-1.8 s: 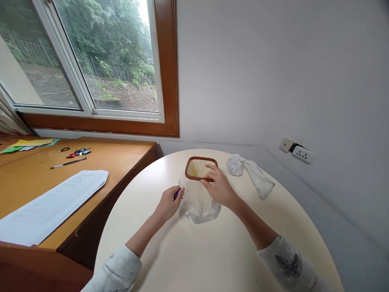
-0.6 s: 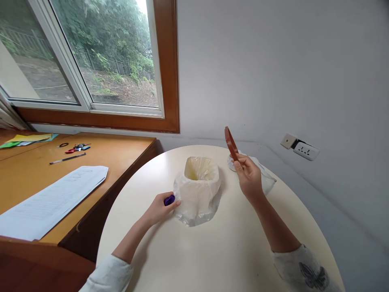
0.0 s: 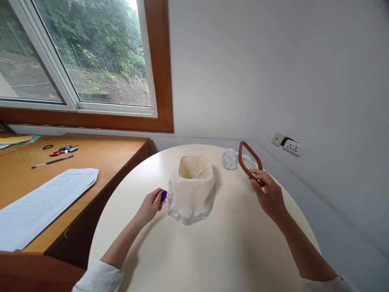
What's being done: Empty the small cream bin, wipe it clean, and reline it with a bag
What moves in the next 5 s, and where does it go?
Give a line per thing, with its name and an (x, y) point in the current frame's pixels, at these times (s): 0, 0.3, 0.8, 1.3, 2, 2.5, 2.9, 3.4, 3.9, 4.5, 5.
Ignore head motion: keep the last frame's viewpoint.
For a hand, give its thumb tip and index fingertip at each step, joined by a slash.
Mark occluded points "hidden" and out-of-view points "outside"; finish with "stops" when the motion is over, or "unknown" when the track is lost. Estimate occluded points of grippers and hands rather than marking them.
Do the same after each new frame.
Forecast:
brown plastic bin rim: (250, 161) (255, 167) (248, 190) (246, 197) (246, 202) (245, 199) (249, 202) stops
purple cloth: (163, 196) (165, 198) (165, 201) (163, 194) (158, 192) (156, 197) (186, 211) (267, 248) (281, 263) stops
empty white plastic bag: (192, 192) (192, 192) (192, 192) (192, 192) (192, 192) (192, 192) (192, 192) (192, 192) (192, 192) (193, 192) (201, 181)
left hand: (164, 191)/(162, 201) (165, 189)/(159, 201) (166, 191)/(162, 202) (163, 187)/(163, 189) (161, 187)/(156, 200) (159, 189)/(154, 204) unknown
right hand: (252, 180)/(252, 184) (257, 187)/(256, 188) (255, 209)/(252, 211) (256, 215)/(252, 217) (256, 219)/(252, 218) (256, 215)/(249, 210) (251, 225)/(243, 220) (249, 230)/(248, 239) (268, 213)/(267, 211) (212, 188)/(214, 189) (225, 161)/(220, 163)

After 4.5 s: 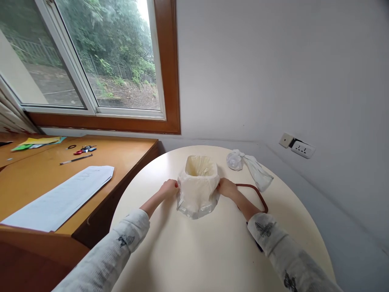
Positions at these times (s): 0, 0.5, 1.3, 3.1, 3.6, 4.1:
empty white plastic bag: (198, 189) (206, 178) (202, 150) (231, 131) (228, 138) (228, 146)
left hand: (180, 186)/(178, 185) (184, 181)/(182, 180) (156, 150)/(151, 146) (191, 153)/(196, 149) (195, 165)/(201, 154) (176, 176)/(181, 174)
right hand: (216, 186)/(218, 187) (229, 160)/(224, 162) (246, 147)/(255, 148) unknown

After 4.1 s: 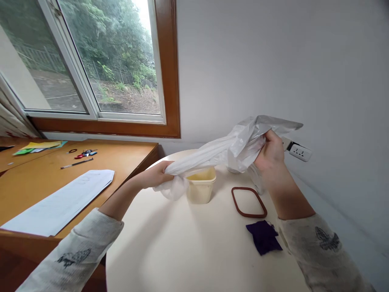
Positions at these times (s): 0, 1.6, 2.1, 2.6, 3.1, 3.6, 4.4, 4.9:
empty white plastic bag: (226, 150) (179, 236) (176, 233) (174, 226) (172, 226) (172, 223) (143, 222) (147, 218)
left hand: (176, 179)/(181, 177) (149, 180)/(148, 175) unknown
right hand: (261, 128)/(262, 128) (211, 270)/(197, 269) (205, 271)/(193, 268) (200, 267)/(187, 260) (197, 263)/(185, 254) (192, 259)/(178, 247) (190, 243)/(181, 239) (225, 215)/(228, 223)

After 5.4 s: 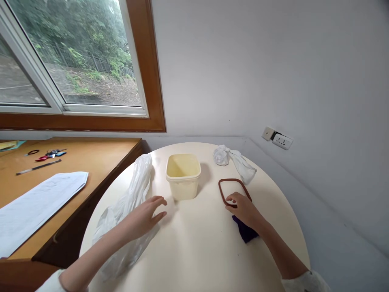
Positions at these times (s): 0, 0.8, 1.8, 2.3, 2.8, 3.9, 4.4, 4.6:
filled white trash bag: (231, 159) (225, 155) (216, 132) (199, 153) (191, 164) (196, 169) stops
small cream bin: (183, 176) (183, 176) (185, 175) (186, 179) hidden (192, 186) stops
left hand: (166, 210)/(167, 207) (171, 196)/(166, 194) (184, 192)/(174, 177) (185, 193)/(174, 178) unknown
right hand: (228, 205)/(227, 203) (237, 162)/(233, 158) (218, 120)/(217, 117) (196, 140)/(191, 137) (193, 158)/(190, 156) (201, 145)/(194, 144) (206, 141)/(201, 138) (211, 145)/(208, 133)

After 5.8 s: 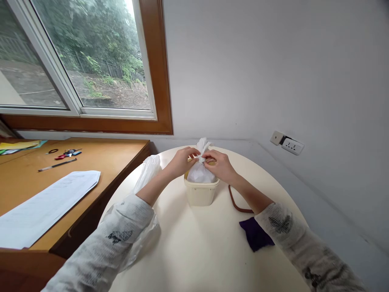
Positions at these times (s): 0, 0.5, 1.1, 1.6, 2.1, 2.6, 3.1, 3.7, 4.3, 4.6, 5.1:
left hand: (198, 159)/(202, 157) (198, 157)/(199, 157) (198, 156)/(199, 155) (196, 155)/(197, 155) (197, 156)/(198, 157) (196, 156)/(199, 157) (199, 155)/(199, 154) (197, 156)/(196, 152) (197, 155)/(196, 153) (193, 154)/(191, 152) (191, 155)/(188, 153)
right hand: (206, 163)/(201, 159) (207, 161)/(200, 157) (207, 158)/(202, 156) (207, 157)/(203, 156) (204, 160)/(204, 160) (202, 160)/(202, 159) (202, 158)/(203, 159) (201, 158)/(203, 158) (200, 157)/(205, 158) (207, 150)/(209, 159) (208, 151)/(209, 159)

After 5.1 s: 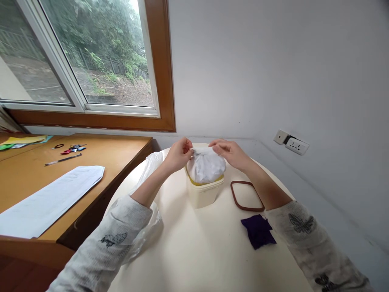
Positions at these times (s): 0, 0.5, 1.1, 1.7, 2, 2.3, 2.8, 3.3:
filled white trash bag: (206, 166) (206, 169) (207, 164) (209, 163) (210, 170) (208, 174) (206, 174) (210, 166)
left hand: (195, 152)/(192, 149) (200, 154)/(197, 152) (192, 153)/(195, 153) (204, 155)/(199, 148) (199, 162)/(196, 157) (202, 166)/(203, 158) (203, 172)/(199, 159) (207, 176)/(203, 172)
right hand: (213, 148)/(213, 156) (207, 154)/(211, 159) (242, 135)/(239, 135) (248, 113)/(244, 116) (220, 147)/(219, 146) (209, 174)/(211, 168) (213, 171)/(212, 166) (221, 142)/(219, 143)

